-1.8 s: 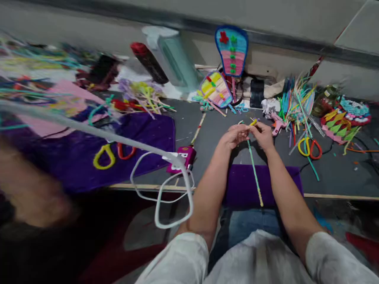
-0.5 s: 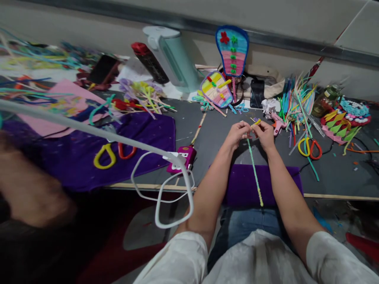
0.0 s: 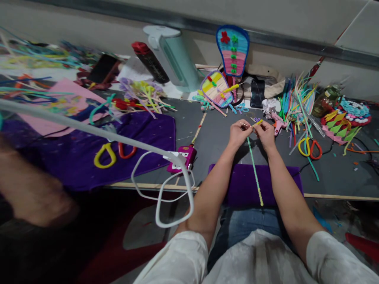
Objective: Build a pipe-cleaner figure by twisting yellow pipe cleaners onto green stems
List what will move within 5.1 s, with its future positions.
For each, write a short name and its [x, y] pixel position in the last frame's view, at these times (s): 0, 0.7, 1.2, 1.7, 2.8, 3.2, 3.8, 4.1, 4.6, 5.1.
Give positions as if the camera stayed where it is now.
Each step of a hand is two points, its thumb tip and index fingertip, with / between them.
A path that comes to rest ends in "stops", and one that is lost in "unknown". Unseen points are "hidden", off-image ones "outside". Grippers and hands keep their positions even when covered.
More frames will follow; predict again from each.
left hand: [252, 128]/[250, 129] [251, 125]/[249, 127] [250, 128]/[249, 126] [251, 128]/[249, 125] [252, 128]/[248, 122] [251, 126]/[249, 121] [252, 127]/[252, 127] [251, 127]/[250, 127] stops

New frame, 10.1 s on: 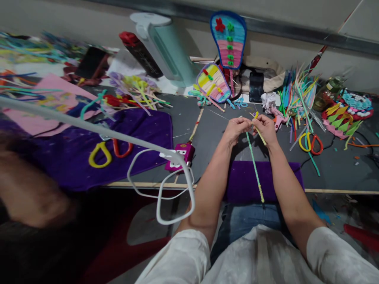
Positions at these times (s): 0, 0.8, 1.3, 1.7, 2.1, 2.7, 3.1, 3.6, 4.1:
left hand: [251, 124]/[251, 125] [252, 124]/[252, 124] [252, 124]/[252, 124] [251, 125]/[252, 125] [252, 122]/[251, 124] [251, 122]/[251, 124] [252, 121]/[251, 123] [253, 120]/[253, 121] [254, 120]/[252, 115]

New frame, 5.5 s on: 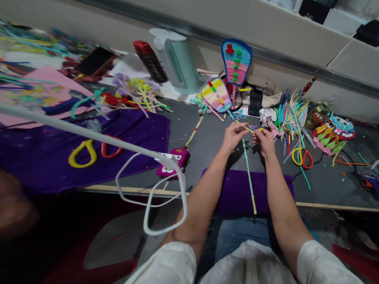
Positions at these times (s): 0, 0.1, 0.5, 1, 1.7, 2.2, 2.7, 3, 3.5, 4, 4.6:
left hand: [250, 131]/[248, 124] [250, 130]/[248, 122] [251, 130]/[251, 124] [252, 130]/[252, 126] [252, 132]/[250, 134] stops

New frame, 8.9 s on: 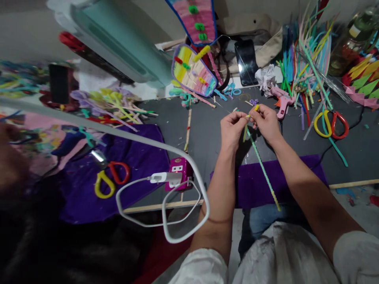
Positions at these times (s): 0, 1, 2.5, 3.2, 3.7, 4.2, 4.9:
right hand: [248, 110]/[250, 115] [249, 109]/[252, 114] [245, 117]/[245, 113] [245, 115]/[250, 116] [246, 111]/[247, 112] [246, 111]/[247, 112] [247, 115]/[244, 114]

